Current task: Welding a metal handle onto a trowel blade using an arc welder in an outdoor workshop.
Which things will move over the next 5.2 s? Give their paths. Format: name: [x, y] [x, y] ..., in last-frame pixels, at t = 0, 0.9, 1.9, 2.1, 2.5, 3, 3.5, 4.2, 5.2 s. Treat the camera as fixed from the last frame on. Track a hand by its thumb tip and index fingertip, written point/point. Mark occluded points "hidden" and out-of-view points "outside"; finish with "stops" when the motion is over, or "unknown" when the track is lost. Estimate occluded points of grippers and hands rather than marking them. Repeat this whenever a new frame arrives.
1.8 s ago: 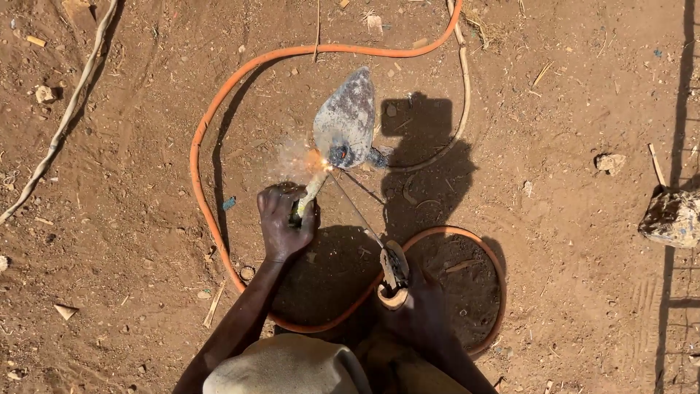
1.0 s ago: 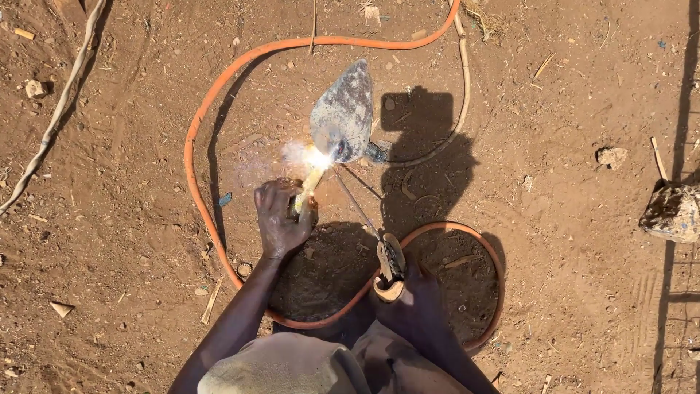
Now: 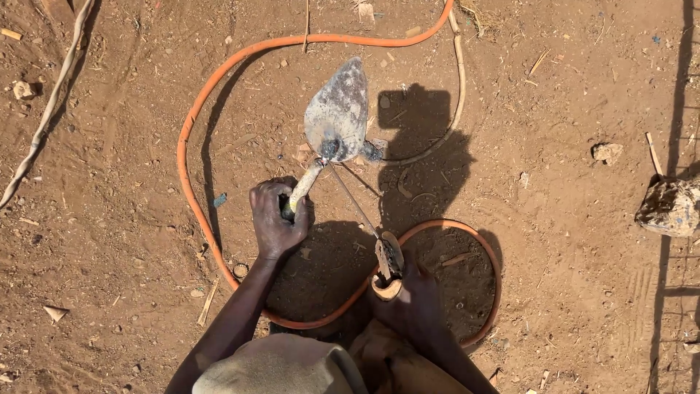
electrode holder with orange cable: [387, 271] [385, 271] [381, 271] [381, 271] [382, 269] [380, 271] [380, 270] [382, 273] [438, 274]
left hand: [300, 200]/[288, 189] [297, 211]/[282, 194] [294, 208]/[277, 201] [293, 208]/[278, 203] [294, 209]/[277, 200] [293, 210]/[272, 204] [295, 212]/[276, 197] [294, 209]/[276, 201] [297, 213]/[270, 197]
right hand: [370, 288]/[393, 254] [386, 282]/[397, 258] [404, 266]/[398, 254] [402, 267]/[398, 254] [404, 265]/[400, 250] [402, 269]/[399, 253] [364, 280]/[387, 246] [387, 279]/[395, 260] [407, 271]/[449, 248]

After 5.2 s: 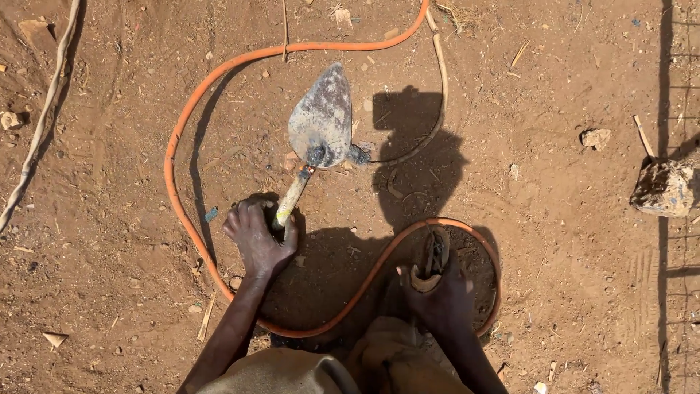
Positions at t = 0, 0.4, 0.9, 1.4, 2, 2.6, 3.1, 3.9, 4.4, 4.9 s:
metal masonry trowel: [317, 135] [324, 135] [327, 131] [298, 136] [314, 151] [302, 153] [341, 150] [409, 184] [413, 217] [407, 231]
electrode holder with orange cable: [430, 274] [511, 230] [494, 230] [491, 228] [495, 228] [525, 256] stops
beige ground cable with bare wire end: [359, 155] [359, 155] [359, 155] [359, 155] [359, 155] [344, 180] [348, 188] stops
left hand: [289, 222]/[261, 208] [307, 216]/[285, 196] [308, 195]/[313, 208] [285, 216]/[290, 236] [275, 230]/[271, 203] [278, 222]/[286, 228] [331, 203]/[333, 215] [334, 248]/[325, 230] [319, 263]/[318, 248] [319, 263]/[314, 260]
right hand: [400, 272]/[441, 247] [486, 233]/[537, 230] [477, 232]/[508, 236] [474, 231]/[512, 225] [470, 228]/[516, 228] [365, 188]/[362, 174] [360, 208]/[354, 213] [478, 194]/[446, 186] [593, 198]/[549, 178] [562, 207]/[528, 187]

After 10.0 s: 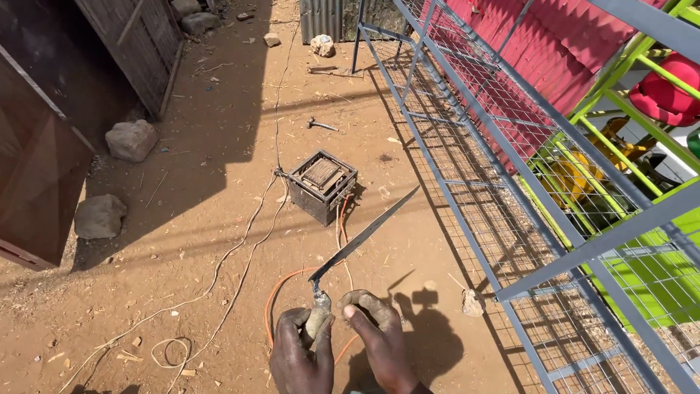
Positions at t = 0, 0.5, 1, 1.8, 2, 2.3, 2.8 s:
metal masonry trowel: [350, 248] [367, 267] [239, 286] [287, 265] [274, 281] [272, 280] [286, 270]
left hand: [329, 320]/[311, 323] [336, 327]/[322, 326] [334, 307]/[338, 323] [336, 326]/[342, 318] [324, 323]/[337, 312] [323, 318]/[333, 302] [332, 300]/[317, 288]
right hand: [348, 309]/[345, 308] [342, 316]/[343, 302] [350, 327]/[363, 300] [347, 336]/[333, 319] [342, 341]/[337, 314] [338, 333]/[342, 313] [345, 319]/[345, 300]

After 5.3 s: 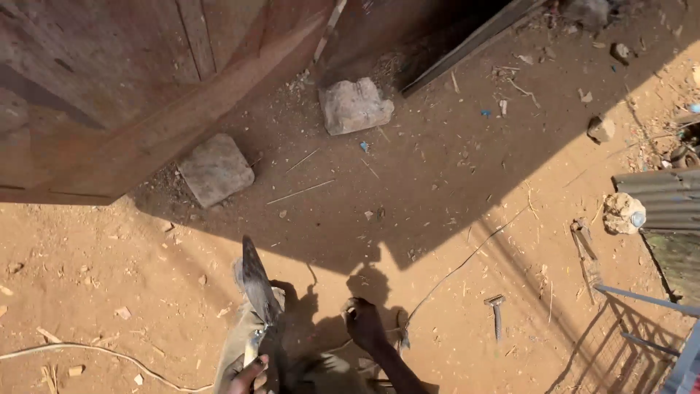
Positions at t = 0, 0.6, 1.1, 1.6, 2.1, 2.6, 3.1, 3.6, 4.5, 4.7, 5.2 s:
metal masonry trowel: [259, 298] [278, 261] [293, 259] [299, 262] [301, 263] [297, 260] [288, 259] [283, 259] [283, 262] [278, 267] [288, 268]
thin gray welding rod: [300, 192] [297, 193] [314, 252] [320, 263] [320, 267] [338, 277] [338, 271] [329, 273] [309, 269] [313, 261] [308, 262]
left hand: [270, 345]/[273, 339] [299, 275]/[298, 280] [314, 268]/[318, 272] [326, 277]/[329, 278] [331, 279]/[334, 279] [318, 275]/[319, 276] [310, 273]/[311, 272] [302, 273]/[305, 271] [302, 278]/[303, 276] [293, 279]/[297, 277] [309, 287]/[312, 288]
right hand: [351, 311]/[345, 310] [294, 198]/[287, 196] [317, 248]/[314, 251] [315, 262]/[323, 264] [311, 264]/[324, 265] [305, 265]/[314, 268] [308, 267]/[317, 271] [300, 266]/[309, 273] [299, 271]/[297, 269] stops

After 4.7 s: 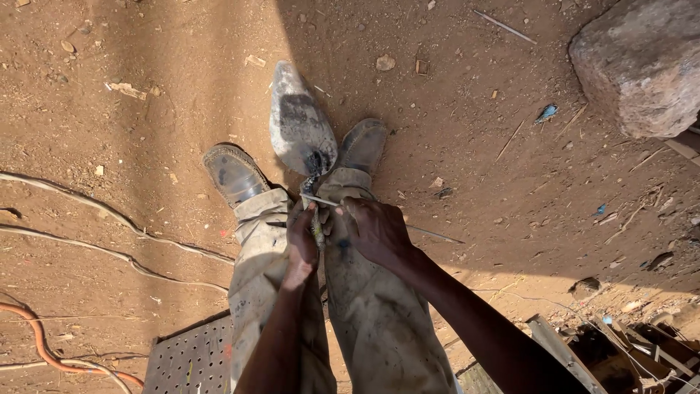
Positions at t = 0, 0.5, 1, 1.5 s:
thin gray welding rod: [381, 219] [372, 212] stops
left hand: [314, 195]/[314, 188] [307, 207]/[302, 202] [302, 211]/[300, 204] [306, 214]/[305, 199]
right hand: [344, 211]/[340, 198] [336, 201]/[337, 200] [335, 192]/[337, 195] [326, 192]/[337, 204]

